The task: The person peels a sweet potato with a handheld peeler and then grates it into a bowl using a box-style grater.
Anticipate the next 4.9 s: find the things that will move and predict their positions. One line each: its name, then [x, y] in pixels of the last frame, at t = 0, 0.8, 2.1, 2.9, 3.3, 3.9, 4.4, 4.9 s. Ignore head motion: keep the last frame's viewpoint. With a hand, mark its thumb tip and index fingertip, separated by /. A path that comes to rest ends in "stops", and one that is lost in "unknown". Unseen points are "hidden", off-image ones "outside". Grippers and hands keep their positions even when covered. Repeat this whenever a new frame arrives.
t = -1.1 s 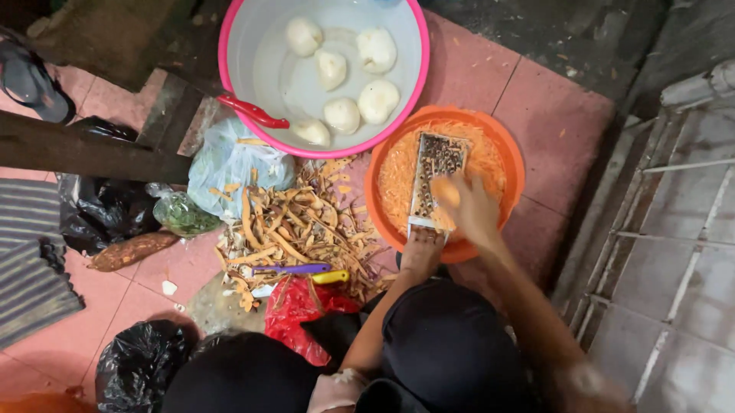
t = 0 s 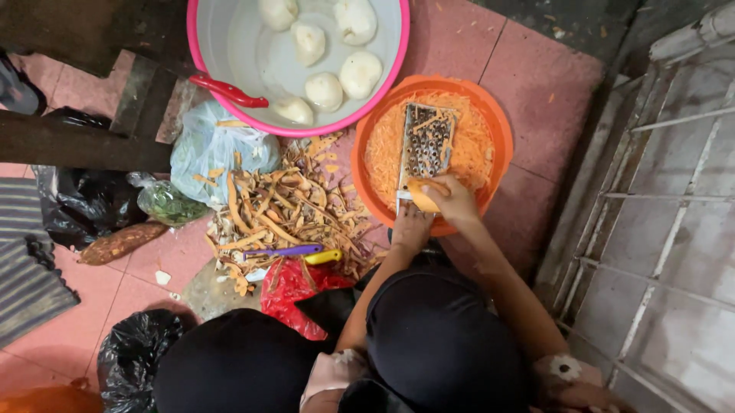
peeled orange sweet potato: [426, 193] [440, 181] [424, 114] [417, 129] [414, 125] [426, 154] [424, 183] [427, 203]
right hand: [434, 185]/[438, 182] [433, 197]/[444, 169] [420, 119]/[427, 106] [412, 134]/[419, 114] [409, 133]/[416, 113] [420, 165]/[427, 140] [417, 194]/[426, 171] [420, 215]/[427, 196]

